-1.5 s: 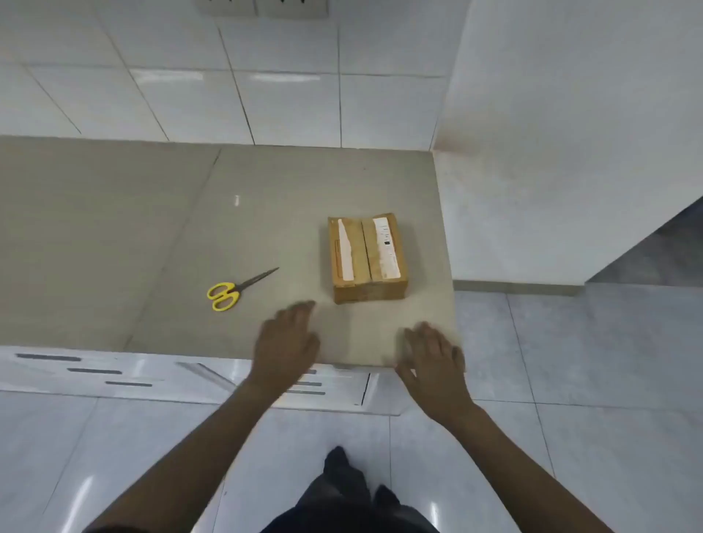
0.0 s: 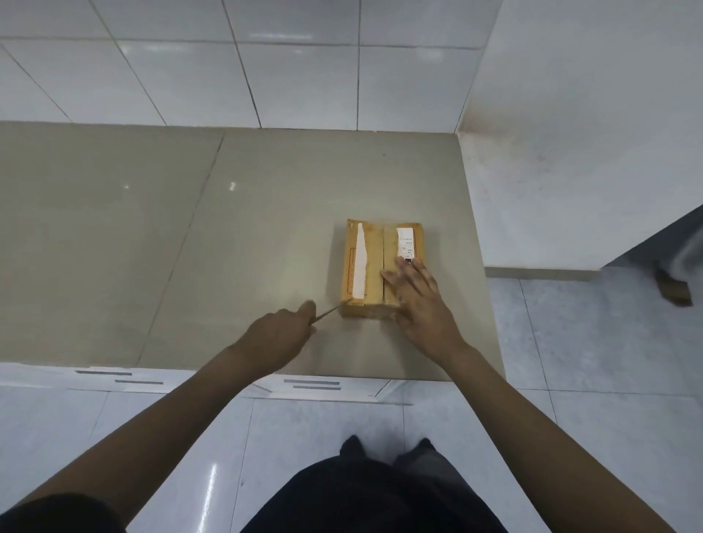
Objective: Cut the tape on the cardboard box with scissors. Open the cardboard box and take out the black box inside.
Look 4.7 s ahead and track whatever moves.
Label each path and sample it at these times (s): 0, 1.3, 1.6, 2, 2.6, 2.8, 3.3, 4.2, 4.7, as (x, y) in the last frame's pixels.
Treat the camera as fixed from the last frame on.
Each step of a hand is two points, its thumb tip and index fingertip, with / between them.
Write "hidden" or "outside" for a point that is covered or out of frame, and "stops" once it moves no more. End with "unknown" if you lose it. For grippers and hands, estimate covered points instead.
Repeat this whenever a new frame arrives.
yellow-handled scissors: (315, 319) (326, 308) (333, 313) (347, 328) (298, 316) (282, 311) stops
brown cardboard box: (382, 267) (382, 267) (382, 267) (382, 267) (380, 279) (371, 292) (386, 310) (380, 296) (373, 292)
clear tape strip: (383, 264) (383, 264) (383, 264) (383, 264) (381, 277) (373, 284) (434, 268) (517, 269) hidden
left hand: (312, 325)/(309, 316) (322, 307)/(323, 310) (327, 312)/(330, 318) (337, 325)/(340, 322) (292, 318)/(289, 291) (339, 305)/(332, 279) (383, 285)/(375, 262) (398, 305)/(360, 266) (383, 284)/(347, 261)
right hand: (397, 308)/(387, 269) (396, 313)/(388, 272) (395, 312)/(388, 272) (395, 310)/(388, 270) (380, 315)/(381, 310) (377, 302)/(380, 304) (470, 263)/(468, 263) (487, 287)/(483, 276) (404, 320)/(412, 302)

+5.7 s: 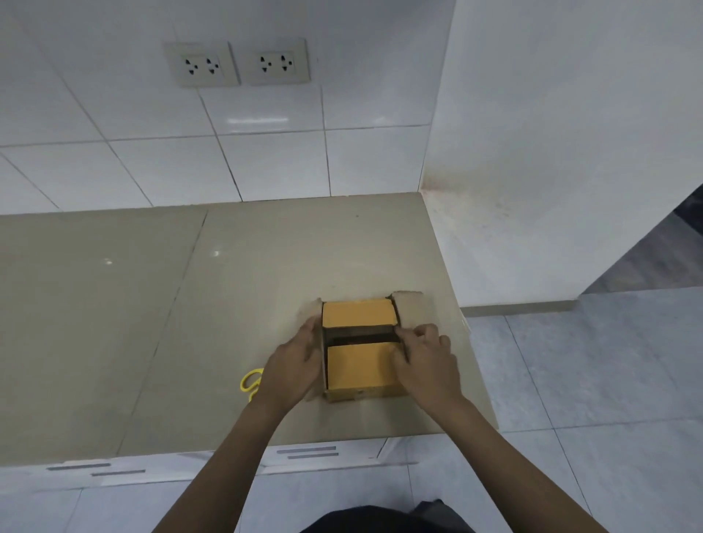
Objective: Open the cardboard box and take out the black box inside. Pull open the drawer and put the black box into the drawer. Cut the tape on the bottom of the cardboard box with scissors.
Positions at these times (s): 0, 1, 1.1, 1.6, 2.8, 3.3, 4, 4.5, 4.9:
brown cardboard box: (361, 347) (363, 334) (366, 331) (369, 334) (361, 326) stops
small black box: hidden (359, 340) (362, 337) (365, 340) (308, 391) (307, 399) (318, 464) hidden hidden
white drawer: (308, 449) (308, 449) (308, 449) (308, 449) (295, 443) (292, 480) (281, 496) (295, 450) (296, 444)
left hand: (312, 343)/(316, 314) (356, 385)/(312, 313) (358, 378)/(314, 310) (355, 383)/(315, 328) (252, 442)/(293, 437) (247, 497)/(292, 495) (248, 522)/(288, 511) (267, 459)/(292, 451) (314, 484)/(324, 502)
right hand: (394, 345)/(395, 332) (371, 337)/(375, 301) (375, 343)/(380, 314) (376, 358)/(386, 334) (333, 401)/(334, 378) (332, 406)/(331, 385) (348, 475)/(345, 449) (340, 486)/(331, 470) (364, 449)/(361, 406)

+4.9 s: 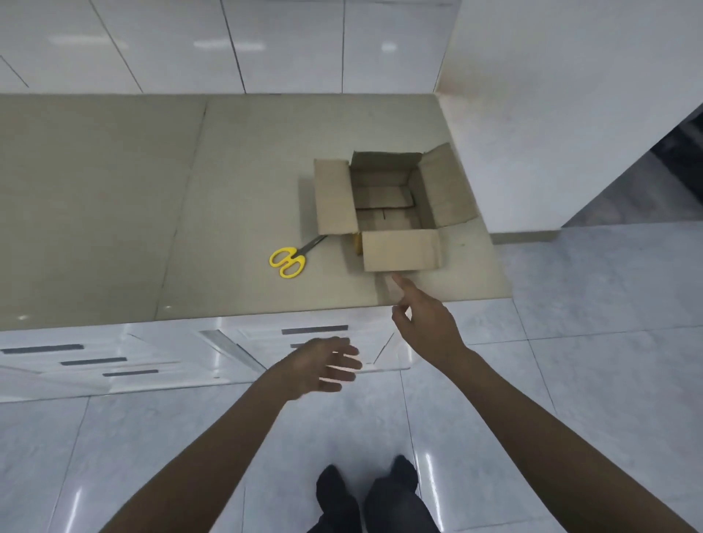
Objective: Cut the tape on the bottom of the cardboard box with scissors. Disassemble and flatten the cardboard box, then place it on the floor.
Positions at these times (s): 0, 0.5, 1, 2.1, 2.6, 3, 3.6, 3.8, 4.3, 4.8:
yellow-handled scissors: (298, 254) (290, 250) (315, 235) (337, 158) (358, 166) (368, 155) (381, 125) (339, 243) (334, 253) (334, 253)
brown cardboard box: (391, 206) (393, 196) (383, 190) (381, 187) (379, 196) (383, 195) (385, 194) (382, 181) (383, 174) (384, 182)
clear tape strip: hidden hidden hidden (390, 195) (390, 195) (390, 195) (390, 195) (390, 195) (386, 192) (401, 215)
left hand: (350, 339)/(358, 355) (311, 277)/(302, 251) (294, 267)/(301, 258) (292, 163)/(331, 151) (331, 172)/(348, 165) (331, 160)/(357, 149) (350, 152)/(369, 128) (301, 249)/(333, 234) (366, 160)/(382, 127) (406, 172)/(402, 139)
right hand: (397, 308)/(393, 272) (424, 269)/(416, 233) (402, 218)/(395, 212) (407, 193)/(393, 136) (400, 200)/(389, 142) (403, 197)/(394, 141) (406, 196)/(392, 141) (406, 176)/(398, 146) (407, 168)/(411, 171) (413, 217)/(413, 216)

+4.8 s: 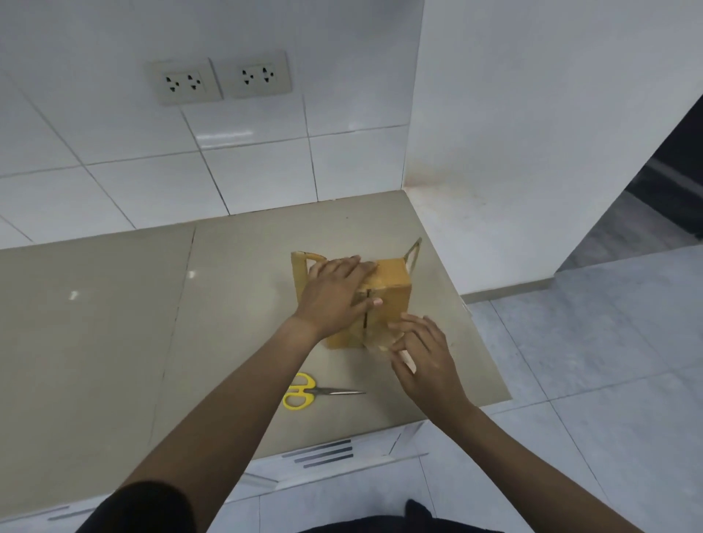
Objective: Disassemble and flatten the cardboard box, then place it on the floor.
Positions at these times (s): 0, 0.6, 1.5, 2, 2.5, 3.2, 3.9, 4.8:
brown cardboard box: (362, 300) (315, 283) (328, 292) (326, 289) (331, 308) (329, 312) (331, 312) (340, 263)
left hand: (380, 298)/(372, 263) (290, 276)/(266, 271) (310, 294)/(283, 290) (321, 311)/(289, 321) (319, 302)/(287, 297) (274, 325)/(285, 320) (274, 323)/(286, 321) (274, 289)/(292, 260)
right hand: (393, 346)/(393, 343) (431, 325)/(442, 329) (445, 377)/(495, 331) (353, 298)/(370, 274) (364, 294)/(359, 295) (354, 296)/(357, 298) (336, 307)/(328, 292) (419, 229)/(389, 205)

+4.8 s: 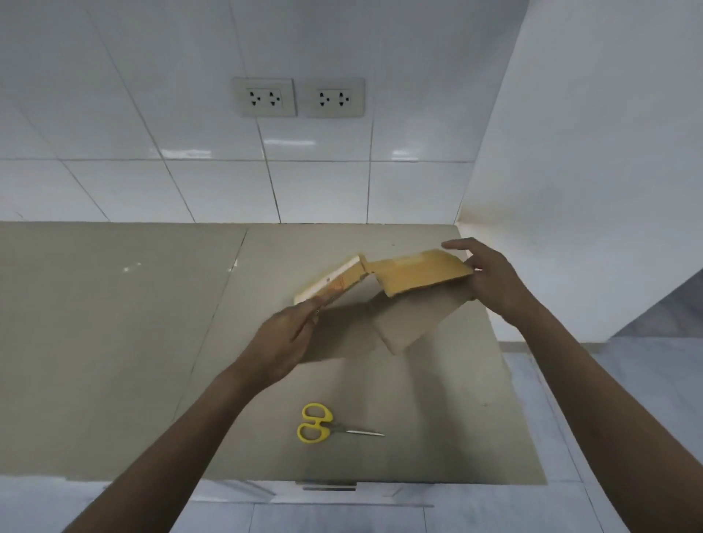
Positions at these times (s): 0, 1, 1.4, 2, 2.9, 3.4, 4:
brown cardboard box: (382, 299) (368, 363) (365, 362) (447, 370) (625, 365) (576, 376) (507, 374)
left hand: (312, 314)/(335, 288) (348, 379)/(341, 335) (308, 345)/(287, 342) (367, 325)/(368, 324) (555, 330)/(559, 330) (527, 356)/(526, 360) (487, 369)/(488, 371)
right hand: (472, 278)/(444, 247) (387, 369)/(398, 342) (419, 356)/(444, 337) (524, 373)/(540, 346) (692, 368)/(695, 351) (619, 368)/(618, 363) (531, 373)/(530, 367)

